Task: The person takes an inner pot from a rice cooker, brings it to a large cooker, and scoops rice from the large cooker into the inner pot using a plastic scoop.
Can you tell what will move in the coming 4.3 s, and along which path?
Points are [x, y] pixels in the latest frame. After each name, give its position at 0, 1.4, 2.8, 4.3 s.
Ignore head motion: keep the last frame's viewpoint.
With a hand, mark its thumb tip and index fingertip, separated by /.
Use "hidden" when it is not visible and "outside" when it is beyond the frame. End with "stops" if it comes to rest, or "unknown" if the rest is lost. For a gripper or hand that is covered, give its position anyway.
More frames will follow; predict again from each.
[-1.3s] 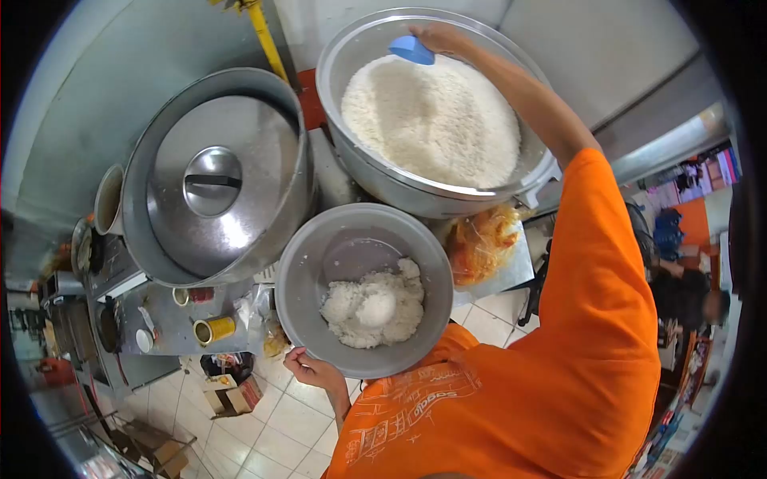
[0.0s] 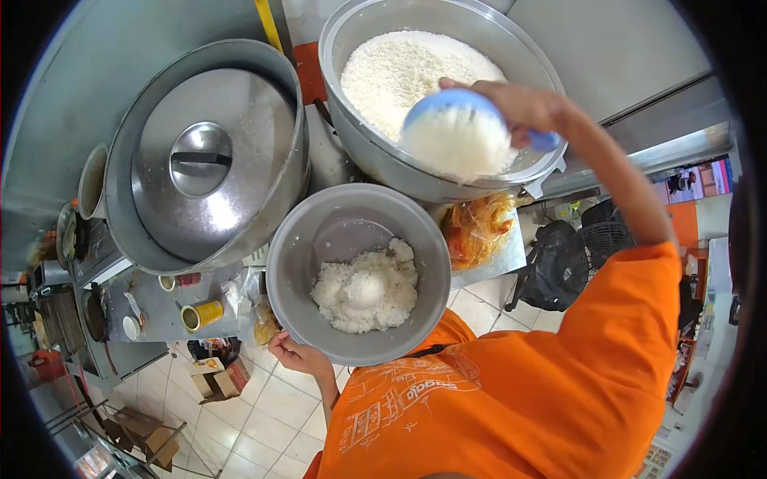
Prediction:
blue plastic scoop: [465, 126] [409, 133] [443, 40] [378, 294]
right hand: [455, 107]/[467, 137] [391, 112]/[427, 121] [430, 16]/[450, 26] [398, 283]/[417, 255]

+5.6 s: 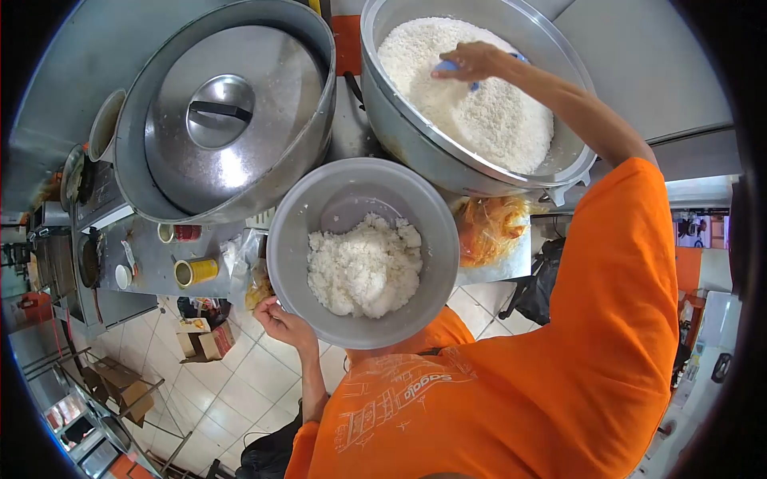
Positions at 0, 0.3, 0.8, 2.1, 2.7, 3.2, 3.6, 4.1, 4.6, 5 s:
blue plastic scoop: [453, 68] [441, 116] [504, 88] [416, 29] [428, 113] [512, 135] [414, 235] [467, 42] [440, 55] [432, 116]
left hand: [270, 306]/[274, 301] [270, 307]/[274, 302] [271, 306]/[275, 302] [269, 300]/[277, 298] [267, 301]/[273, 299] [267, 304]/[271, 300] [264, 304]/[267, 298] [292, 324]/[308, 323] [298, 315]/[314, 336] [294, 320]/[311, 341]
right hand: [433, 77]/[449, 62] [429, 126]/[435, 116] [550, 47]/[477, 65] [426, 30]/[422, 24] [419, 90]/[445, 105] [499, 130]/[534, 135] [438, 217]/[431, 204] [470, 16]/[485, 42] [432, 33]/[451, 45] [416, 98]/[448, 108]

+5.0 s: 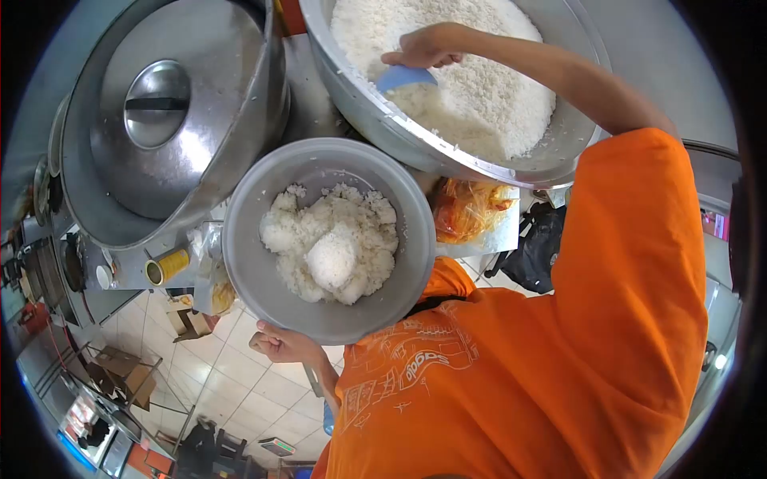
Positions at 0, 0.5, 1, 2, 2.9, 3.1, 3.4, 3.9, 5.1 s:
blue plastic scoop: [406, 79] [513, 74] [340, 308] hidden [484, 72] [396, 255] [346, 140] [366, 0] [476, 37]
left hand: [259, 326]/[280, 344] [257, 335]/[275, 338] [260, 340]/[262, 331] unknown
right hand: [385, 59]/[426, 69] [504, 41]/[540, 102] [351, 285]/[363, 251] unknown

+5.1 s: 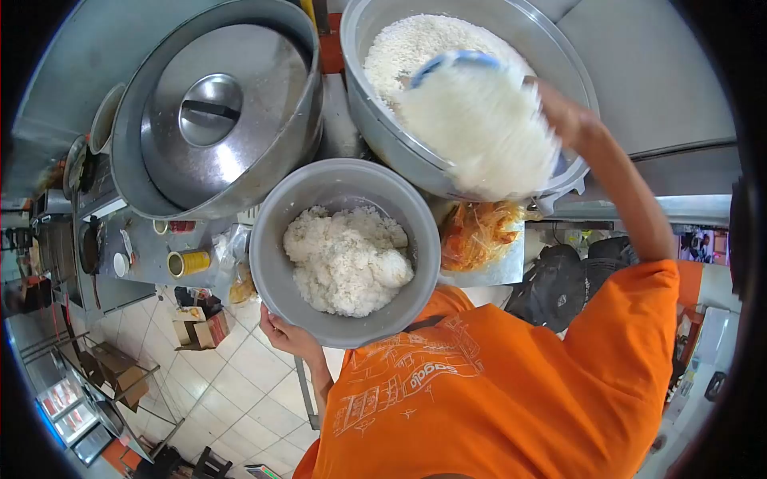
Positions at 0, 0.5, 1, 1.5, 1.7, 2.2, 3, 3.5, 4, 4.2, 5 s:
blue plastic scoop: [461, 69] [399, 64] [423, 25] [398, 78] [414, 107] [464, 108] [428, 86] [451, 120] [443, 89] [338, 251] [511, 70]
left hand: [271, 317]/[265, 305] [267, 319]/[266, 302] [269, 311]/[287, 315] [268, 311]/[286, 317] [270, 311]/[287, 318] [270, 312]/[287, 315] [270, 314]/[282, 311] [269, 312]/[284, 312] [268, 310]/[281, 310] [267, 313]/[278, 312] [276, 313]/[290, 330]
right hand: [478, 85]/[463, 95] [414, 37]/[433, 55] [429, 14]/[439, 16] [393, 64]/[419, 78] [398, 96]/[431, 110] [476, 109]/[490, 101] [425, 66]/[450, 85] [451, 126]/[472, 125] [452, 79]/[472, 128] [367, 237]/[382, 234] [528, 102]/[526, 42]

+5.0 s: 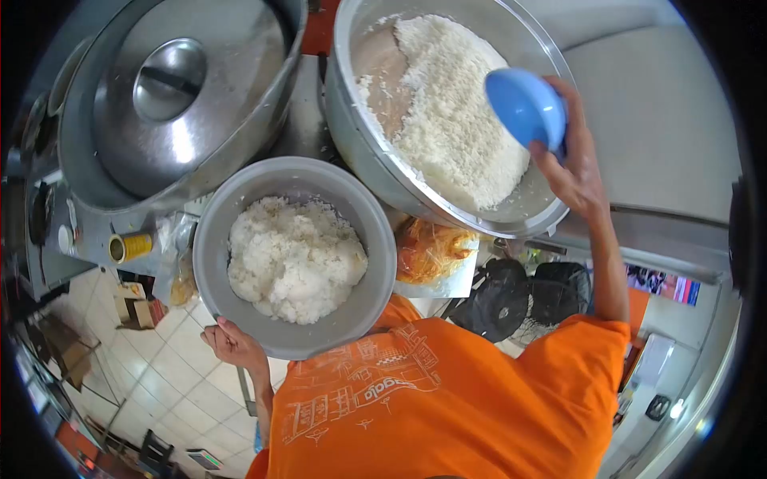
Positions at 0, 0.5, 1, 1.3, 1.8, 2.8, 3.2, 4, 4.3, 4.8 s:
grey inner pot: [295, 257] [295, 260] [291, 267] [292, 263] [290, 266] [317, 291] [365, 349] [295, 266] stops
blue plastic scoop: [527, 110] [498, 158] [457, 161] [448, 159] [457, 151] [350, 343] [447, 360] [568, 178] [459, 111] [399, 135]
left hand: [219, 320]/[233, 337] [215, 324]/[217, 324] [212, 325]/[213, 323] [217, 325]/[215, 324] [215, 328]/[212, 325] [211, 325]/[204, 309] [396, 336]/[393, 323] [220, 326]/[223, 342] [209, 333]/[213, 325] [210, 331]/[216, 326]
right hand: [535, 149]/[553, 86] [489, 159]/[510, 161] [448, 169]/[466, 160] [440, 160]/[448, 153] [452, 137]/[429, 134] [345, 367]/[372, 330] [415, 394]/[425, 366] [560, 218]/[553, 168] [453, 128]/[466, 101] [393, 144]/[403, 126]

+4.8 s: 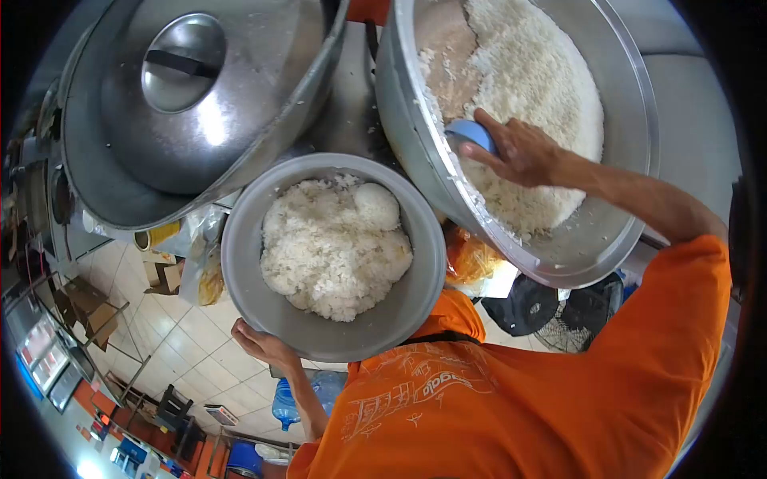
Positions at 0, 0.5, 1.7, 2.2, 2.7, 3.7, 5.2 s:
blue plastic scoop: [472, 137] [516, 152] [441, 111] [545, 200] [463, 378] [587, 151] [359, 356]
right hand: [467, 150]/[477, 123] [511, 132]/[502, 141] [447, 81]/[448, 83] [545, 184]/[578, 206] [499, 368]/[503, 315] [573, 161]/[595, 155] [358, 366]/[349, 325]

